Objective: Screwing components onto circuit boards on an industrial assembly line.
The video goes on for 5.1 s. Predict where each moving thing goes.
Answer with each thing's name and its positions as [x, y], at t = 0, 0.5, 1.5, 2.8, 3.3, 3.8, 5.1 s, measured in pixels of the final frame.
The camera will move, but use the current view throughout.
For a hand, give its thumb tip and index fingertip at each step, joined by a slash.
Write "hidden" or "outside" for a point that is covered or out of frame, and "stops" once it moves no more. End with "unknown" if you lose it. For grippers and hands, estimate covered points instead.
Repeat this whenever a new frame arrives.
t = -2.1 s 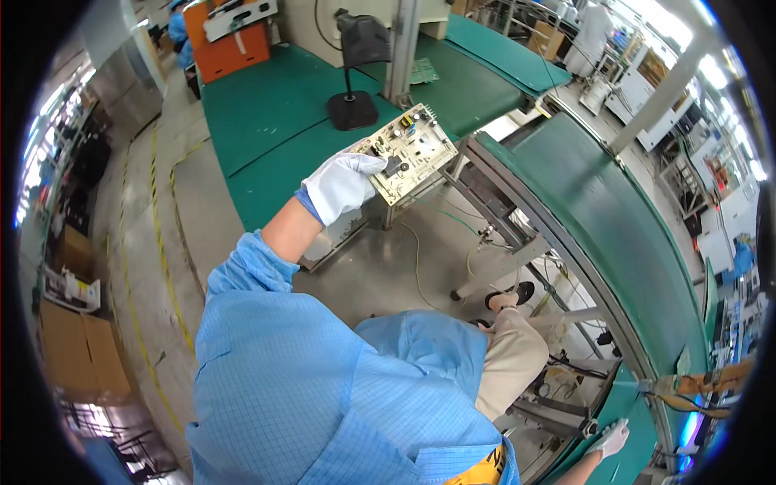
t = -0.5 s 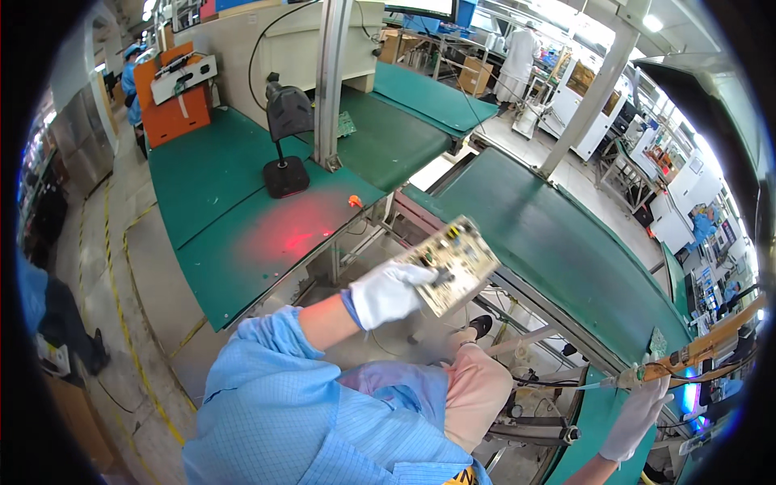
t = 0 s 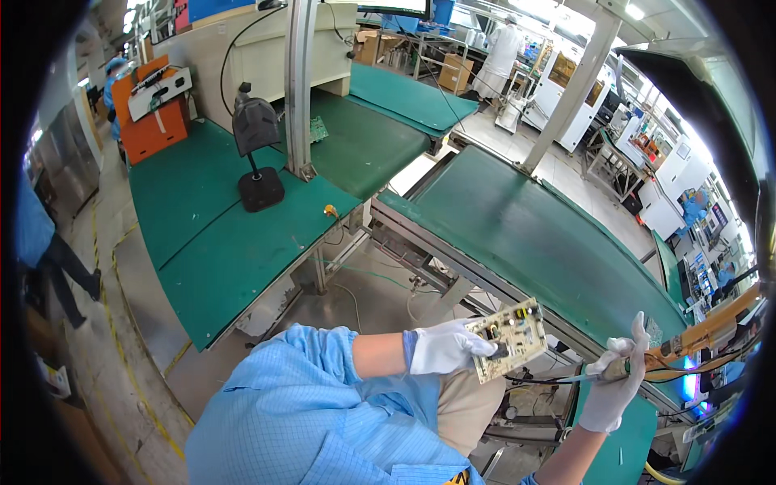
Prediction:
cream circuit board with green underside: [506, 341] [528, 367] [528, 385] [522, 385] [523, 383] [518, 374] [428, 172]
tape-wrapped glue dispenser with blue nozzle: [618, 369] [609, 351] [606, 354] [612, 359] [614, 361] [615, 369] [632, 384]
left hand: [494, 348]/[511, 331] [516, 379]/[533, 367] [513, 399]/[521, 389] [501, 379]/[509, 376] [504, 375]/[510, 374] [489, 361]/[501, 363] [422, 178]/[421, 171]
right hand: [646, 342]/[639, 314] [641, 329]/[630, 300] [637, 356]/[634, 317] [649, 357]/[649, 317] [650, 356]/[649, 315] [652, 359]/[650, 316] [628, 405]/[629, 397]

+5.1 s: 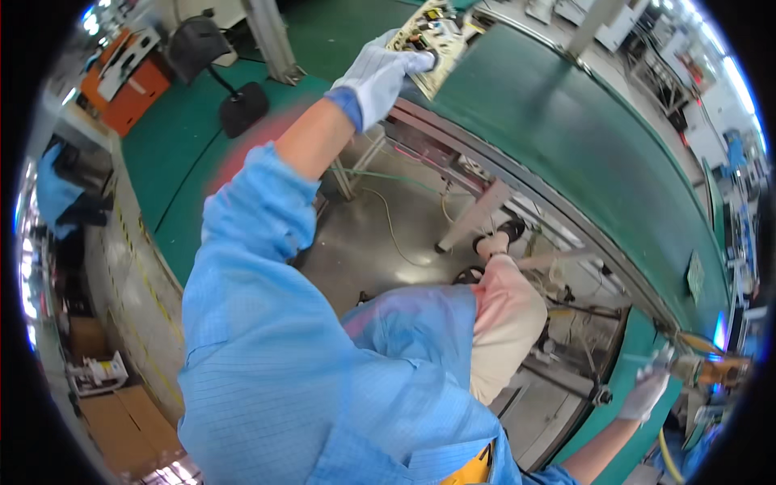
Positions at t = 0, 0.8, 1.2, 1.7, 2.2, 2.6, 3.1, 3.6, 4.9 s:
cream circuit board with green underside: [433, 44] [310, 33] stops
cream circuit board with green underside: [695, 276] [695, 276] [695, 276] [695, 276] [694, 271] [700, 249] [615, 165] [388, 133] [238, 109]
left hand: [430, 55]/[428, 47] [403, 38]/[401, 21] [594, 136]/[607, 106] [668, 275]/[688, 264] [678, 297]/[685, 292] [700, 247]/[719, 238] [594, 149]/[606, 140] [337, 150]/[383, 117] [212, 115]/[214, 111]
right hand: [664, 363]/[667, 350] [651, 357]/[649, 352] [643, 353]/[643, 346] [646, 363]/[637, 361] [645, 358]/[634, 357] [647, 359]/[637, 357] [644, 361]/[641, 357] [649, 350]/[644, 351] [652, 346]/[649, 346]

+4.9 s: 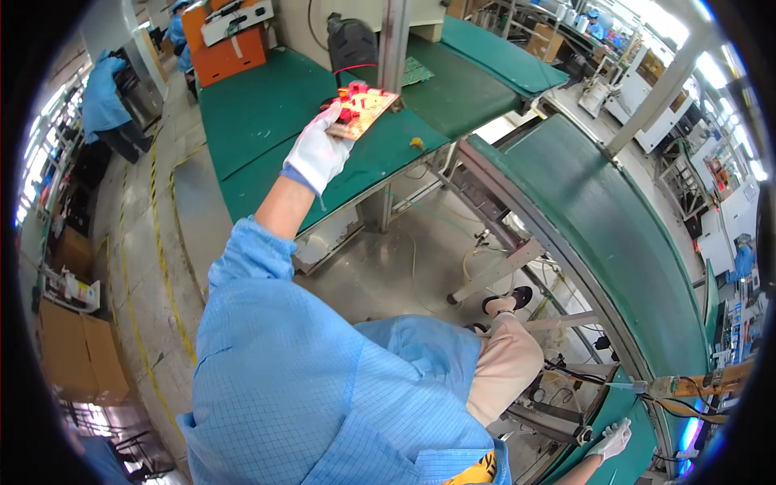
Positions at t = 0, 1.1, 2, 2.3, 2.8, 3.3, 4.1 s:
cream circuit board with green underside: [361, 112] [566, 336] [563, 386] [560, 385] [553, 376] [552, 383] [547, 378]
tape-wrapped glue dispenser with blue nozzle: [662, 388] [656, 391] [657, 366] [657, 369] [659, 369] [657, 372] [657, 375]
left hand: [336, 105]/[338, 103] [566, 334]/[579, 328] [571, 385]/[578, 379] [565, 384]/[572, 379] [566, 368]/[573, 366] [563, 369]/[565, 372] [556, 350]/[559, 354]
right hand: [627, 418]/[624, 419] [686, 377]/[689, 342] [683, 356]/[679, 321] [682, 359]/[681, 324] [680, 356]/[692, 326] [679, 361]/[694, 334] [673, 364]/[688, 336]

